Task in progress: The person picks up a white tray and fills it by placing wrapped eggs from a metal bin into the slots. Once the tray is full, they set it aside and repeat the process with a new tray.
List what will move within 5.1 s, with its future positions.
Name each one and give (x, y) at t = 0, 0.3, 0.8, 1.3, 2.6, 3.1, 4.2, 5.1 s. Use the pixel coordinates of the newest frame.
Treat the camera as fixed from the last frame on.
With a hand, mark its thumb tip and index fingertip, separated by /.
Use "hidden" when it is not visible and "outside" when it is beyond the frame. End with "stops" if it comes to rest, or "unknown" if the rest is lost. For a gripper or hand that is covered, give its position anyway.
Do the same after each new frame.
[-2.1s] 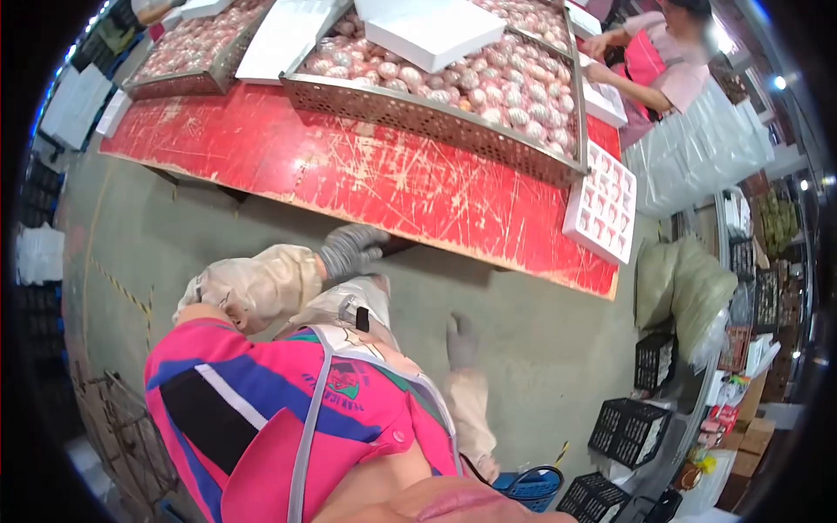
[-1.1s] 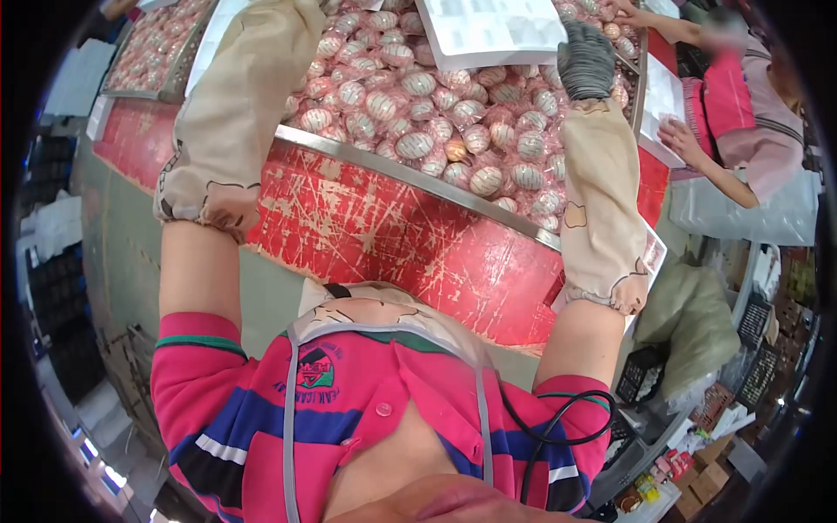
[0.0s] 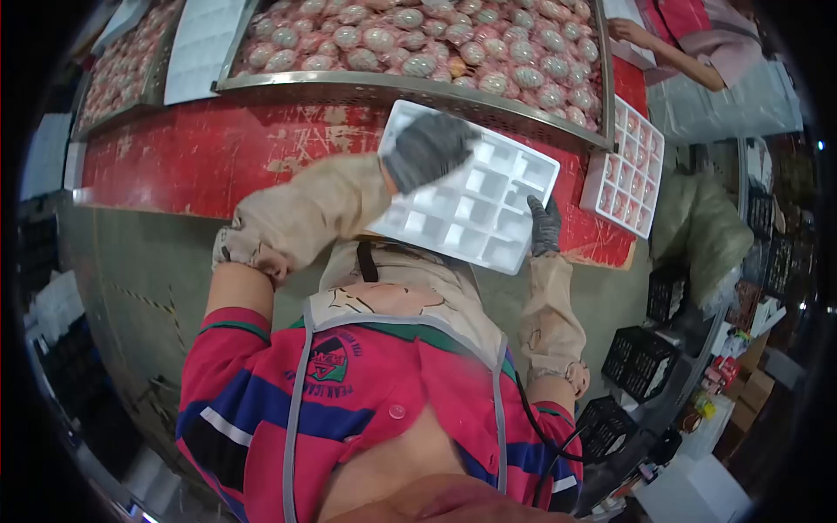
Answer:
plastic-wrapped egg: hidden hidden (471, 71) (465, 135) (455, 141) (452, 146) hidden (453, 143)
plastic-wrapped egg: hidden hidden hidden hidden (422, 67) (434, 76) (418, 147) (420, 139)
left hand: (469, 153)/(476, 138) (507, 73)/(520, 59) (465, 67)/(470, 59) (450, 133)/(447, 127) (440, 63)/(433, 49) (443, 88)/(451, 65) (408, 142)/(403, 132) (414, 140)/(417, 123)
right hand: (529, 200)/(536, 191) (538, 186)/(549, 177) (541, 178)/(552, 164) (492, 149)/(498, 127) (474, 143)/(469, 133) (473, 150)/(468, 138) (424, 131)/(424, 120) (534, 52)/(536, 49)

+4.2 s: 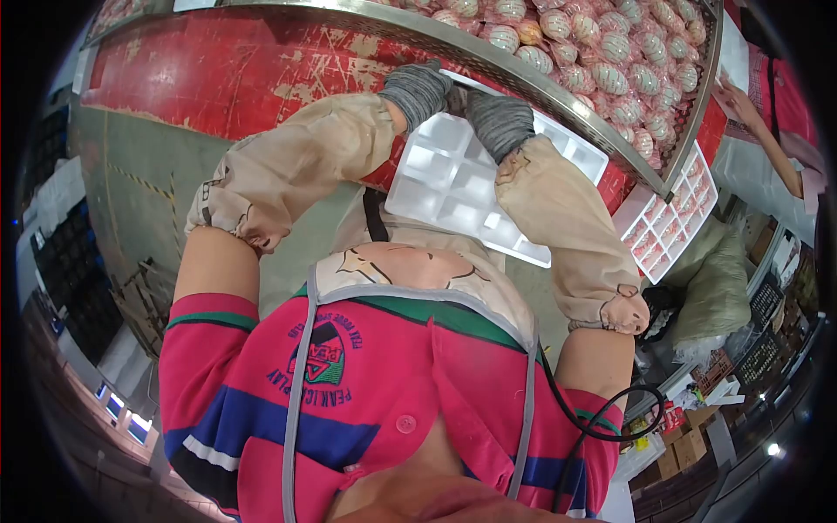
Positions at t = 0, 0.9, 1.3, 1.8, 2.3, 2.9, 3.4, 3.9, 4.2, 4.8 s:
plastic-wrapped egg: hidden (624, 48) (577, 177) (558, 153) (562, 149) (576, 162) stops
plastic-wrapped egg: hidden hidden hidden hidden hidden (638, 124) (668, 151) (597, 176) (595, 170) (586, 158)
left hand: (442, 100)/(441, 85) (447, 111)/(457, 91) (558, 174)/(566, 134) (542, 152)/(552, 131) (542, 145)/(556, 128) (563, 158)/(570, 147) (552, 177)/(570, 157) (589, 179)/(584, 161) (580, 168)/(588, 147) (580, 160)/(577, 145)
right hand: (467, 93)/(472, 78) (644, 63)/(646, 59) (595, 170)/(591, 170) (558, 160)/(572, 137) (567, 139)/(577, 121) (632, 118)/(650, 100) (675, 156)/(659, 136) (616, 180)/(603, 172) (602, 184)/(613, 171) (585, 175)/(592, 166)

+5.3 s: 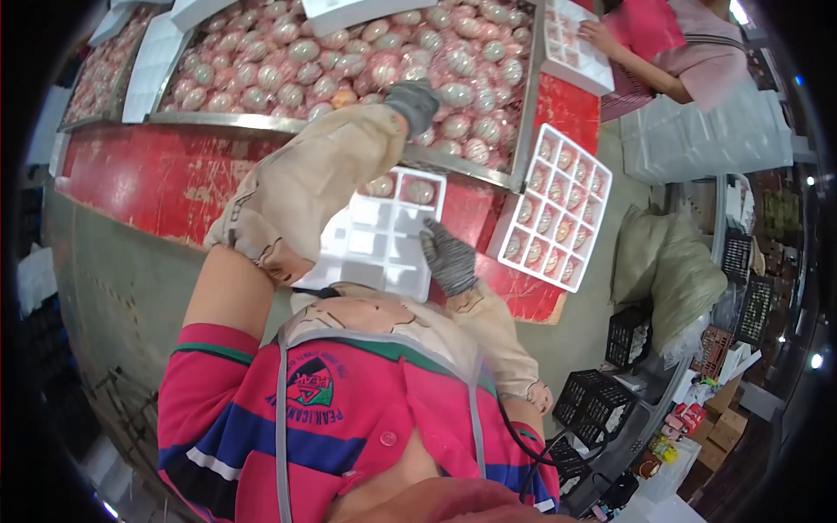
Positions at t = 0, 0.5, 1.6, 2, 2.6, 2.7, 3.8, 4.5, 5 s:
plastic-wrapped egg: hidden (391, 178) (410, 222) hidden hidden hidden (412, 219) stops
plastic-wrapped egg: hidden hidden hidden hidden hidden hidden hidden (326, 97) (173, 286)
left hand: (419, 117)/(426, 99) (384, 181)/(382, 153) (407, 236)/(405, 213) (405, 236)/(399, 217) (395, 219)/(391, 220) (404, 219)/(399, 215) (342, 103)/(340, 95) (323, 77)/(320, 77) (163, 297)/(165, 284)
right hand: (424, 236)/(430, 222) (418, 195)/(412, 180) (416, 231)/(419, 221) (420, 230)/(421, 223) (414, 228)/(416, 221) (410, 226)/(406, 217) (417, 240)/(421, 228) (421, 238)/(418, 223) (403, 237)/(406, 225)

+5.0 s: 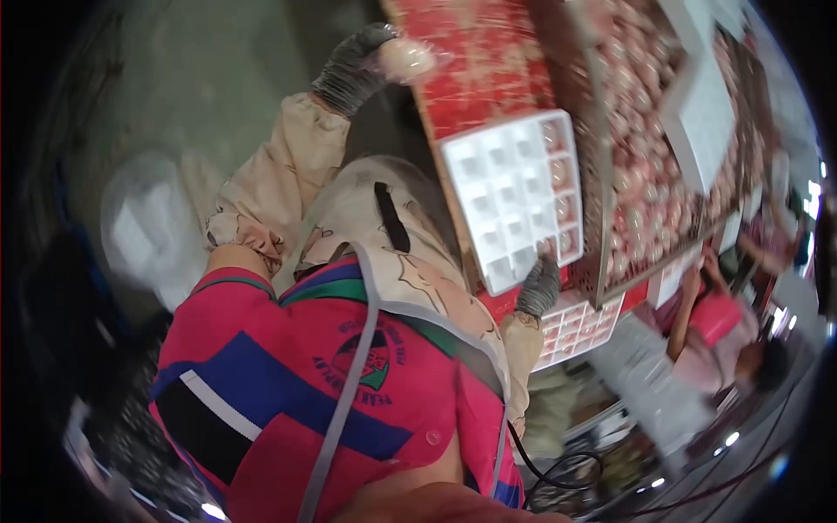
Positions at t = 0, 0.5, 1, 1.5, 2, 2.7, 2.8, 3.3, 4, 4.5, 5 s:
plastic-wrapped egg: (405, 59) (336, 153) hidden hidden hidden hidden hidden hidden hidden hidden hidden
plastic-wrapped egg: hidden hidden hidden hidden (632, 225) (417, 107) (360, 112) hidden hidden hidden hidden
plastic-wrapped egg: hidden hidden hidden hidden hidden hidden hidden hidden (631, 205) (581, 234) (548, 231)
left hand: (377, 46)/(396, 41) (330, 137)/(334, 139) (388, 107)/(392, 107) (522, 136)/(530, 126) (616, 204)/(623, 201) (420, 87)/(418, 86) (363, 96)/(360, 101) (393, 104)/(390, 100) (637, 198)/(644, 198) (582, 231)/(578, 225) (544, 232)/(554, 220)
right hand: (540, 261)/(545, 255) (485, 200)/(508, 191) (491, 210)/(504, 199) (526, 217)/(534, 210) (637, 239)/(639, 235) (553, 236)/(556, 226) (558, 241)/(563, 230) (560, 219)/(562, 209) (619, 248)/(624, 245) (582, 265)/(591, 252) (553, 250)/(564, 249)

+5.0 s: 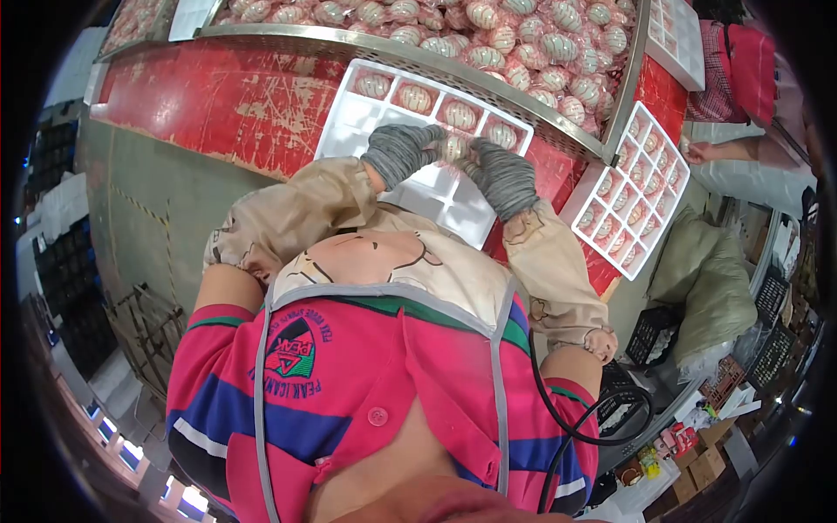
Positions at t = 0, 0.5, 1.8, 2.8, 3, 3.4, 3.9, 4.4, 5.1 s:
plastic-wrapped egg: hidden hidden hidden hidden (391, 6) (360, 116) stops
left hand: (439, 155)/(441, 134) (438, 140)/(432, 134) (385, 131)/(385, 113) (437, 34)/(419, 35) (395, 24)/outside (341, 128)/(361, 99) (344, 123)/(348, 100) (341, 95)/(342, 85) (336, 8)/outside
right hand: (466, 160)/(482, 146) (462, 154)/(468, 147) (412, 142)/(426, 137) (422, 145)/(430, 137) (446, 164)/(453, 152) (389, 134)/(396, 116) (369, 120)/(377, 114) (377, 134)/(383, 124) (445, 181)/(444, 169)

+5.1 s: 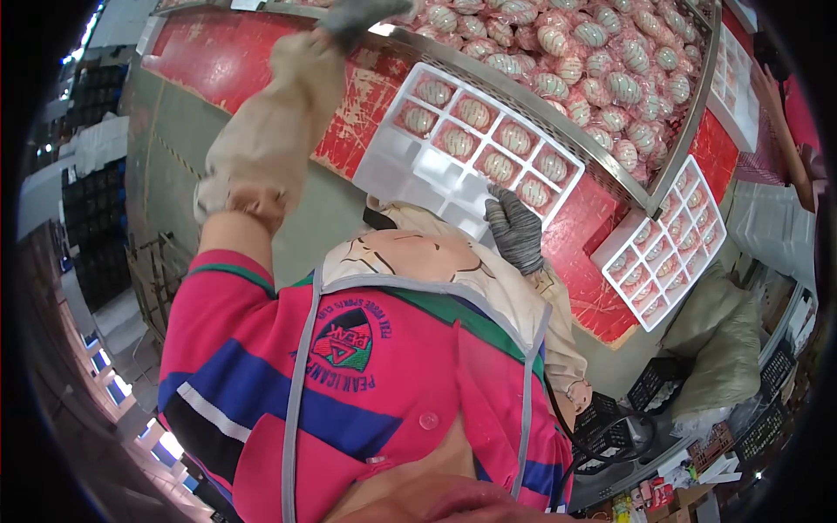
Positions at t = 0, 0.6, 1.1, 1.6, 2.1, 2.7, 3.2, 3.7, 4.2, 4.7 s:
plastic-wrapped egg: hidden (387, 144) (390, 149) (394, 143) (403, 147) (405, 147) hidden hidden hidden hidden
plastic-wrapped egg: hidden hidden hidden hidden hidden (539, 75) (560, 104) (439, 171) stops
left hand: (410, 11)/outside (377, 148)/(376, 120) (375, 157)/(382, 135) (386, 154)/(392, 140) (408, 161)/(395, 131) (405, 161)/(395, 137) (423, 147)/(423, 127) (429, 177)/(431, 147) (425, 173)/(426, 155) (429, 173)/(427, 158)
right hand: (491, 205)/(492, 192) (400, 172)/(413, 140) (394, 163)/(413, 149) (405, 154)/(409, 147) (483, 168)/(488, 155) (542, 93)/(543, 67) (585, 103)/(571, 90) (454, 190)/(466, 174) (453, 180)/(457, 170) (476, 66)/(486, 45)

